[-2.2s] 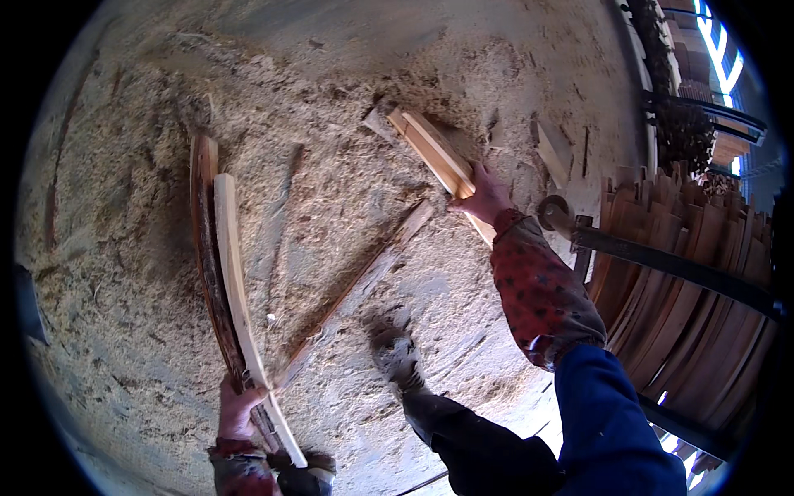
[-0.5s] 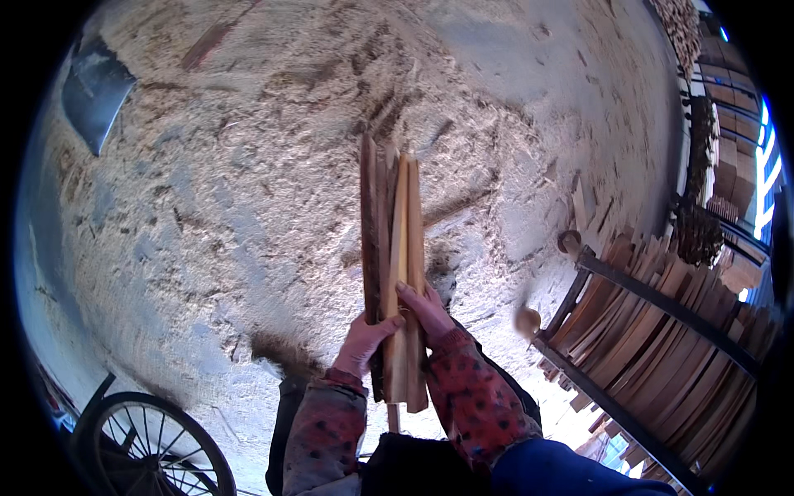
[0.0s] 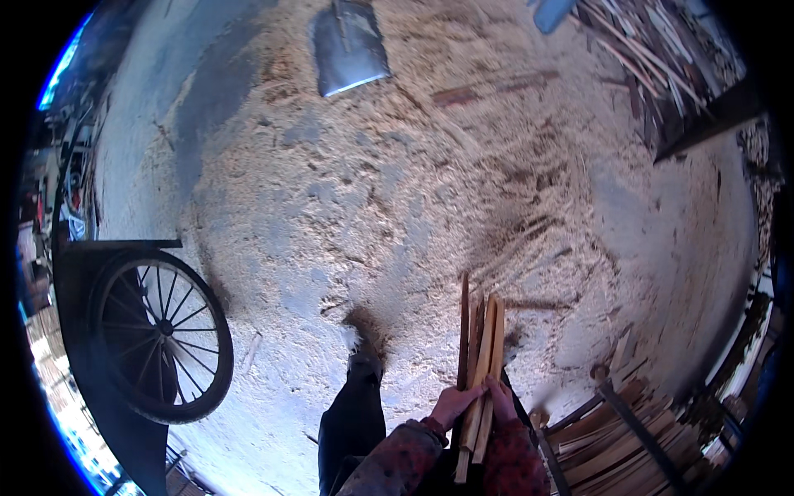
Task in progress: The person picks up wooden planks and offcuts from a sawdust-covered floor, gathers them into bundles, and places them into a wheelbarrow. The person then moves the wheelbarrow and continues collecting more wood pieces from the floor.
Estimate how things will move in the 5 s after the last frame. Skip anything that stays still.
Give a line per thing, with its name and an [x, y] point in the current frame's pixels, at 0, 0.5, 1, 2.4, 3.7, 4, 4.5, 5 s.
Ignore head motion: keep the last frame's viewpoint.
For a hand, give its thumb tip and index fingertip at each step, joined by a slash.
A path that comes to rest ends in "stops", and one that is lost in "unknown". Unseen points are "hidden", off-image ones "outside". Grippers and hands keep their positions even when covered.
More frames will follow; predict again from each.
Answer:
bundle of long pale and bark-edged offcuts: [470, 366] [410, 352] hidden hidden hidden hidden hidden hidden
bundle of short pale planks: [489, 376] [444, 374] hidden hidden hidden hidden hidden hidden
narrow light-brown plank: [527, 304] [527, 304] [527, 304] [527, 304] [486, 309] [428, 317] [336, 229] [345, 88]
left hand: [484, 387]/[476, 395] [433, 402]/[441, 400] unknown
right hand: [491, 375]/[482, 377] [440, 388]/[444, 375] unknown

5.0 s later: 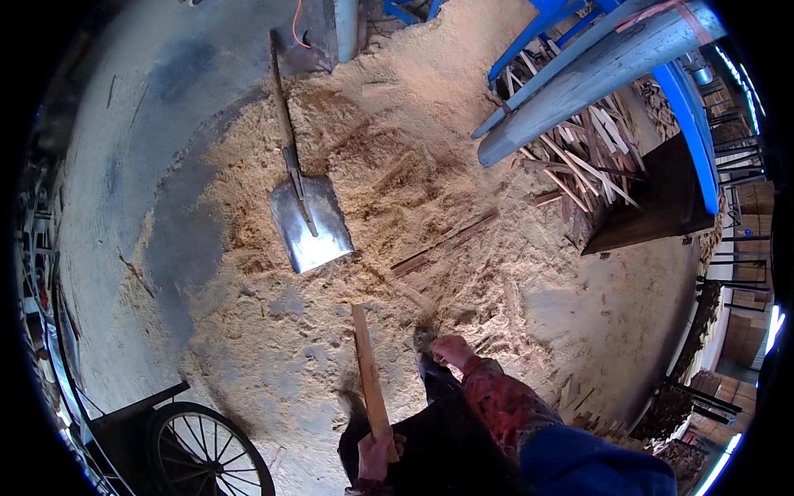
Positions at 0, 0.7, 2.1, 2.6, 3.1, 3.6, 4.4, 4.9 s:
narrow light-brown plank: [372, 382] [385, 300] [397, 340] [319, 378] [158, 436] [116, 458] [121, 440] [121, 440]
thin reddish bark-edged strip: [444, 243] [444, 243] [403, 333] [304, 374] [146, 437] [112, 455] [121, 449] [121, 449]
black two-wheeled wheelbarrow: [161, 453] [161, 453] [161, 453] [161, 453] [161, 453] [161, 453] [161, 453] [177, 492]
left hand: [389, 430]/[395, 436] [377, 347]/[376, 353] [434, 407]/[431, 411] [366, 476]/[346, 456] outside unknown
right hand: [431, 344]/[432, 351] [428, 275]/[435, 283] [407, 389]/[413, 383] [365, 378]/[374, 377] [301, 328]/[314, 327] [249, 244]/[261, 238] [138, 269]/[139, 265] [97, 288]/[102, 282]

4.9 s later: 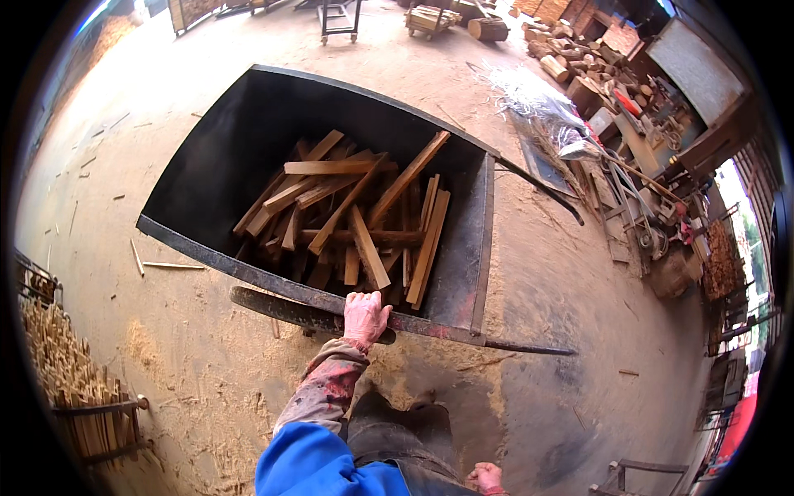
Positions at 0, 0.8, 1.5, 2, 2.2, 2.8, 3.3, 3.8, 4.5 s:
black two-wheeled wheelbarrow: [335, 205] [324, 211] [314, 210] [341, 222] [339, 232] [355, 235] [336, 213] [324, 196] [338, 195]
long orange slab with bark back: [408, 177] [408, 177] [409, 178] [427, 138] [443, 144] [416, 245] stops
left hand: [391, 307]/[378, 301] [379, 284]/[370, 289] [379, 284]/[371, 288] [378, 288]/[370, 293] [375, 287]/[365, 288] [374, 291]/[363, 290] [386, 291]/[371, 290] [461, 447]/[452, 453] [523, 450]/[517, 456]
right hand: [477, 466]/[477, 463] [448, 193]/[446, 193] [409, 162]/[412, 166] [439, 117]/[439, 114] [458, 114]/[456, 110] [508, 285]/[508, 281] [530, 362]/[526, 347] [529, 349]/[531, 343] [527, 352]/[531, 350]

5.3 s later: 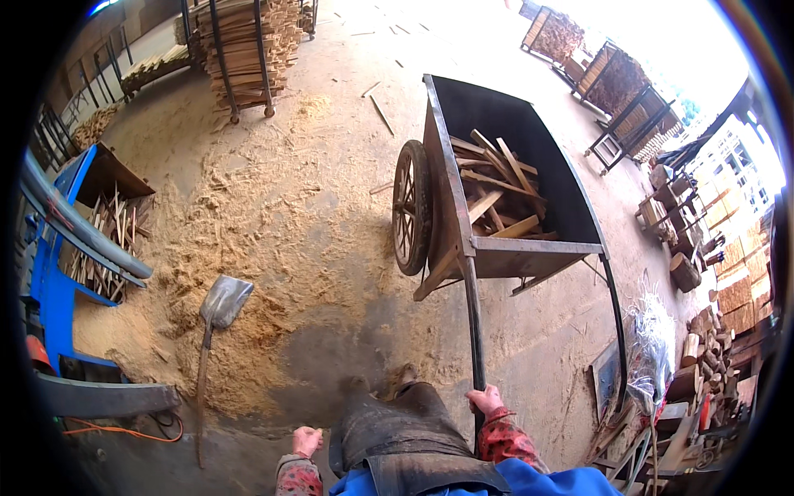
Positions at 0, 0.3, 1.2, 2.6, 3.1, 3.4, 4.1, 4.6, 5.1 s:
black two-wheeled wheelbarrow: [502, 186] [502, 197] [518, 229] [473, 165] [423, 130] [396, 113] [361, 88] [348, 87] [341, 90]
left hand: [320, 430]/[318, 434] [334, 400]/[330, 401] [478, 335]/[464, 336] [509, 263]/[501, 269] [474, 223]/[461, 230] [424, 291]/[426, 306] [387, 341]/[394, 347] [378, 344]/[389, 352] [365, 336]/[362, 342]
right hand: [467, 393]/[472, 397] [455, 425]/[458, 431] [444, 476]/[450, 472] [553, 375]/[554, 372] [536, 309]/[537, 307] [511, 267]/[513, 267] [439, 236]/[443, 237] [420, 228]/[424, 231] [412, 221]/[421, 219]

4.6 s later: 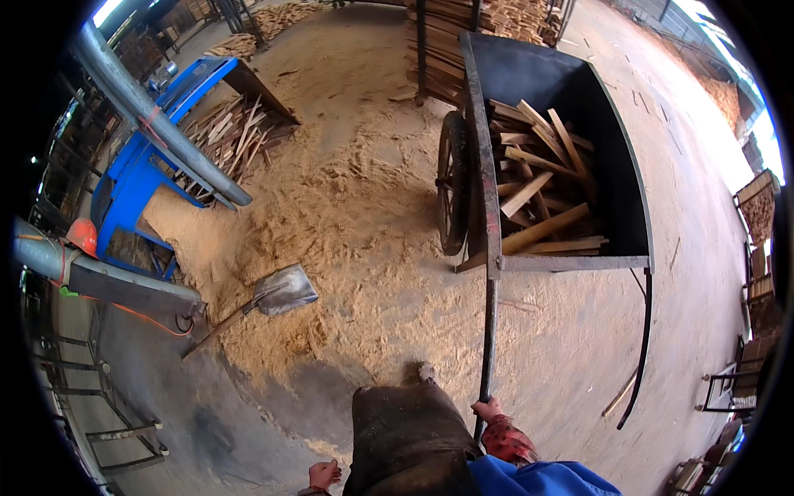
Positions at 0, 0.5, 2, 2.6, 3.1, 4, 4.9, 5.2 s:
black two-wheeled wheelbarrow: [546, 167] [538, 160] [544, 132] stops
left hand: [335, 461]/[338, 468] [341, 440]/[338, 438] [292, 207]/[289, 210] [303, 118]/[303, 121] [267, 87]/[267, 90] [263, 69]/[260, 73] [282, 58]/[279, 62] [284, 57]/[284, 62]
right hand: [473, 406]/[475, 408] [472, 395]/[484, 396] [419, 170]/[422, 177] [436, 167]/[441, 174] [393, 57]/[395, 61] [373, 46]/[376, 49] [256, 41]/[252, 42] [239, 48]/[229, 50]

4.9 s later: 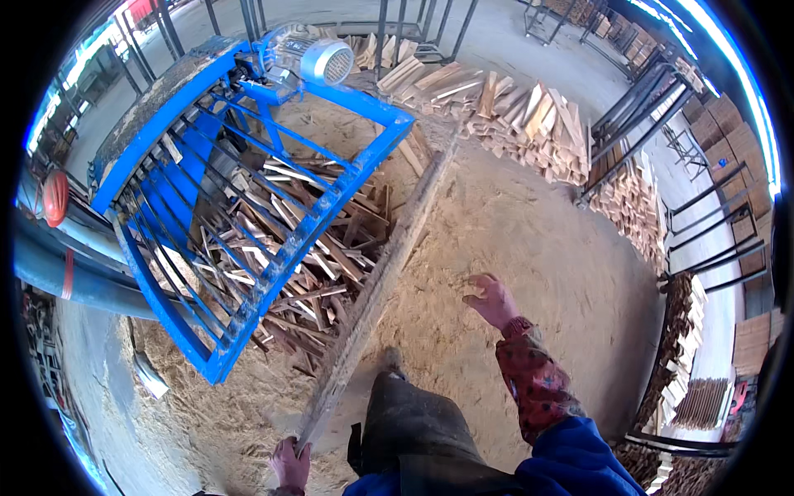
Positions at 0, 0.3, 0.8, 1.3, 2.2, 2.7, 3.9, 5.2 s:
large weathered wooden panel: [378, 291] [392, 275] [396, 265] [411, 292] [552, 263] [592, 216] [559, 171] [562, 148]
left hand: [307, 446]/[296, 440] [310, 450]/[299, 447] [319, 439]/[303, 431] [341, 443]/[332, 434] [498, 273]/[502, 256] [567, 153]/[570, 150] [531, 248]/[502, 236] [488, 192]/[469, 203]
right hand: [467, 298]/[473, 277] [449, 241]/[438, 209] [414, 233]/[412, 226] [454, 247]/[455, 244] [621, 259]/[618, 259] [658, 267]/[658, 264] [632, 195]/[633, 193] [551, 175]/[549, 175]

